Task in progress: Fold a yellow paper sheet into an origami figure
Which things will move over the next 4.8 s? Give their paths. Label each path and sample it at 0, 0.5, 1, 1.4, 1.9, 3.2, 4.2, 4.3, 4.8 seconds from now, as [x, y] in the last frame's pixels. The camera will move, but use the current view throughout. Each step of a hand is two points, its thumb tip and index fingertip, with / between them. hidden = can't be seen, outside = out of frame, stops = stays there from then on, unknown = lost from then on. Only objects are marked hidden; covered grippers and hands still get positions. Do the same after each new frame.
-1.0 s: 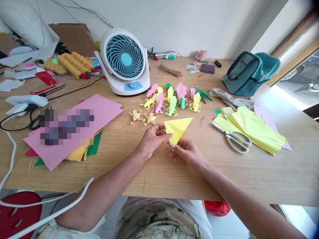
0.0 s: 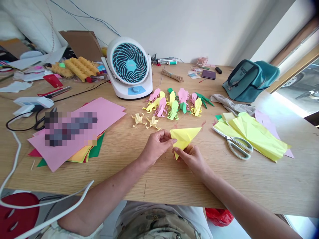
yellow folded paper triangle: [183, 138] [182, 139] [183, 138] [183, 138] [177, 154] [174, 163] stops
left hand: [181, 141]/[174, 139] [177, 135]/[170, 136] [177, 137]/[171, 136] [177, 134]/[174, 136] [178, 145]/[173, 147] [165, 168]/[169, 170] [165, 170]/[174, 164] stops
right hand: [172, 147]/[175, 156] [171, 149]/[174, 156] [172, 149]/[173, 156] [171, 148]/[174, 157] [211, 149]/[210, 141] [180, 171]/[173, 165] [179, 172]/[172, 163] stops

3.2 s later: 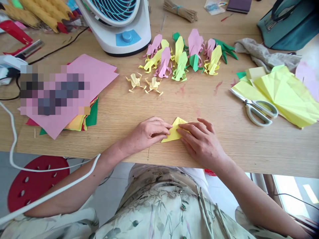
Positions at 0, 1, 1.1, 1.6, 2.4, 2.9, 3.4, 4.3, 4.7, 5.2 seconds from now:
left hand: [167, 136]/[172, 137] [168, 137]/[177, 131] [168, 137]/[177, 131] [169, 136]/[177, 130] [168, 135]/[177, 130] [162, 135]/[167, 137] [157, 141]/[165, 139] [158, 136]/[161, 139] [156, 137]/[162, 138] [159, 143]/[166, 140]
right hand: [184, 138]/[176, 133] [183, 139]/[175, 130] [183, 139]/[176, 130] [183, 139]/[176, 130] [183, 139]/[176, 130] [183, 139]/[176, 132] [184, 138]/[175, 131] [180, 141]/[168, 131] stops

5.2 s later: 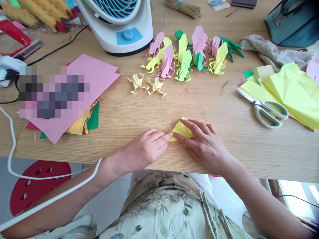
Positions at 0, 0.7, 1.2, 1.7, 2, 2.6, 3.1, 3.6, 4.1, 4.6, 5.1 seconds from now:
yellow folded paper triangle: [182, 130] [184, 130] [190, 130] [192, 129] stops
left hand: [163, 147]/[171, 143] [173, 138]/[177, 135] [178, 135]/[179, 132] [181, 132]/[184, 129] [180, 133]/[190, 123] [186, 135]/[191, 121] [187, 138]/[197, 125] [190, 140]/[200, 128] [189, 142]/[203, 130] [190, 140]/[193, 123] [186, 137]/[193, 125]
right hand: [185, 143]/[173, 134] [187, 139]/[181, 123] [207, 132]/[200, 118] [208, 155]/[201, 149] [207, 152]/[202, 142] [201, 148]/[202, 139] [204, 150]/[205, 139] [208, 152]/[209, 137] [204, 152]/[206, 136] [200, 148]/[205, 133] [193, 141]/[196, 127]

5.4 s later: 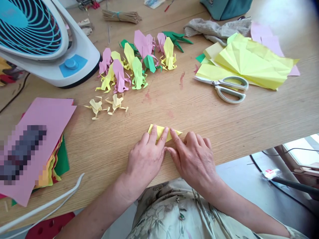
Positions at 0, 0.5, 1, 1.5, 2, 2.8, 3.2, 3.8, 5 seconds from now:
left hand: [163, 146]/[167, 129] [165, 147]/[170, 129] [166, 147]/[169, 129] [165, 147]/[169, 129] [166, 147]/[169, 129] [159, 139]/[159, 129] [154, 143]/[159, 129] [167, 153]/[160, 130] [158, 142]/[159, 122]
right hand: [168, 148]/[171, 130] [170, 149]/[174, 130] [176, 151]/[179, 134] [176, 150]/[176, 132] [178, 149]/[181, 129] [174, 148]/[173, 135] [164, 141]/[162, 127] [173, 153]/[174, 129] [169, 159]/[161, 138]

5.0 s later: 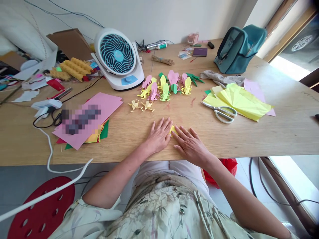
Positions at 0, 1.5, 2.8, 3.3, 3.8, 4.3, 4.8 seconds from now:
yellow folded paper triangle: [172, 131] [165, 136] [178, 107] [171, 114] [166, 106] [165, 106] [166, 103]
left hand: [168, 134]/[172, 122] [159, 138]/[159, 134] [161, 106]/[161, 114] [167, 109]/[168, 107] [165, 106]/[163, 108] [167, 108]/[166, 109] [160, 102]/[160, 109]
right hand: [174, 146]/[171, 132] [169, 138]/[171, 131] [184, 96]/[186, 104] [169, 106]/[171, 115] [163, 111]/[166, 117] [176, 101]/[180, 109] [171, 105]/[176, 113]

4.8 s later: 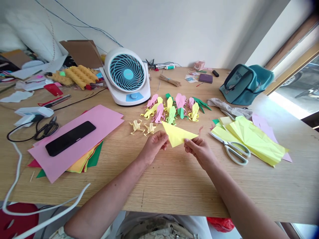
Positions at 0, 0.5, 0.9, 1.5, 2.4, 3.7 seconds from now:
yellow folded paper triangle: [176, 135] [176, 134] [175, 133] [178, 134] [179, 151] [174, 161]
left hand: [171, 136]/[168, 141] [169, 134]/[165, 136] [167, 137]/[165, 137] [171, 142]/[169, 143] [175, 142]/[171, 150] [174, 151]/[170, 149]
right hand: [183, 139]/[185, 147] [183, 139]/[184, 146] [184, 138]/[184, 144] [193, 134]/[190, 129] [185, 139]/[183, 140] [178, 152]/[167, 141]

